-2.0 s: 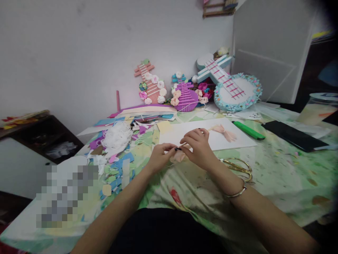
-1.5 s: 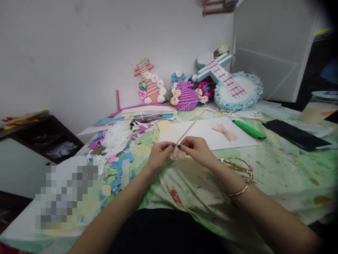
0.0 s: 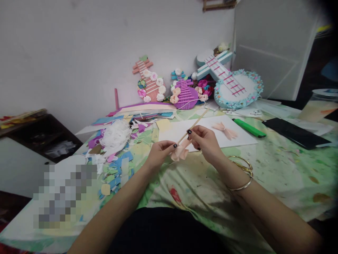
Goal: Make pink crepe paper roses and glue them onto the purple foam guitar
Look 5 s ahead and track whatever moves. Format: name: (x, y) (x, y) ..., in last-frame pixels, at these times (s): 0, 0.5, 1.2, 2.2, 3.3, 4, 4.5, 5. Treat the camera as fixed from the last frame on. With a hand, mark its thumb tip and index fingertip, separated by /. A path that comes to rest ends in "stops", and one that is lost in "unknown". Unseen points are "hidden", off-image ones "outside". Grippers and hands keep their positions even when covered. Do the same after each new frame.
left hand: (179, 146)/(178, 146) (180, 148)/(179, 147) (176, 145)/(177, 144) (179, 149)/(178, 148) (181, 154)/(178, 152) stops
right hand: (188, 130)/(190, 134) (189, 130)/(190, 135) (179, 145)/(182, 149) (186, 132)/(187, 135) (186, 137)/(185, 137) (185, 137)/(184, 137) stops

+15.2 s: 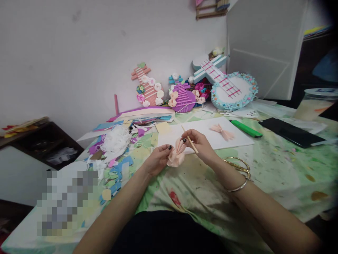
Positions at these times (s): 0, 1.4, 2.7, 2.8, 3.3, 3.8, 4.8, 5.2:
pink crepe paper flower: (176, 154) (182, 158) (176, 158) (175, 158) (177, 158) (178, 159) (180, 159) (180, 160)
wooden skewer: (190, 140) (189, 143) (187, 144) (187, 144) (190, 147) stops
left hand: (174, 149)/(174, 150) (180, 156)/(182, 155) (175, 151)/(172, 149) (174, 151)/(172, 149) (174, 152)/(172, 149) (176, 151)/(172, 148) (177, 152)/(176, 150) (181, 153)/(179, 150)
right hand: (184, 142)/(183, 138) (182, 144)/(182, 143) (180, 152)/(180, 146) (179, 152)/(180, 147) (185, 157)/(182, 149) (183, 153)/(181, 148) stops

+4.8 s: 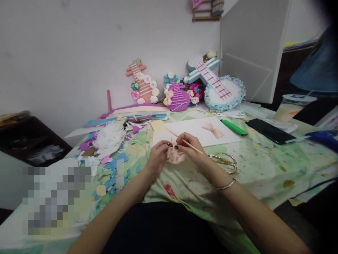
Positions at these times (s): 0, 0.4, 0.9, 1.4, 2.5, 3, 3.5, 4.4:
left hand: (172, 147)/(171, 146) (176, 148)/(174, 146) (177, 151)/(174, 144) (177, 150)/(172, 145) (176, 148)/(172, 143) (174, 148)/(173, 149) (171, 155)/(174, 150) (174, 150)/(171, 147)

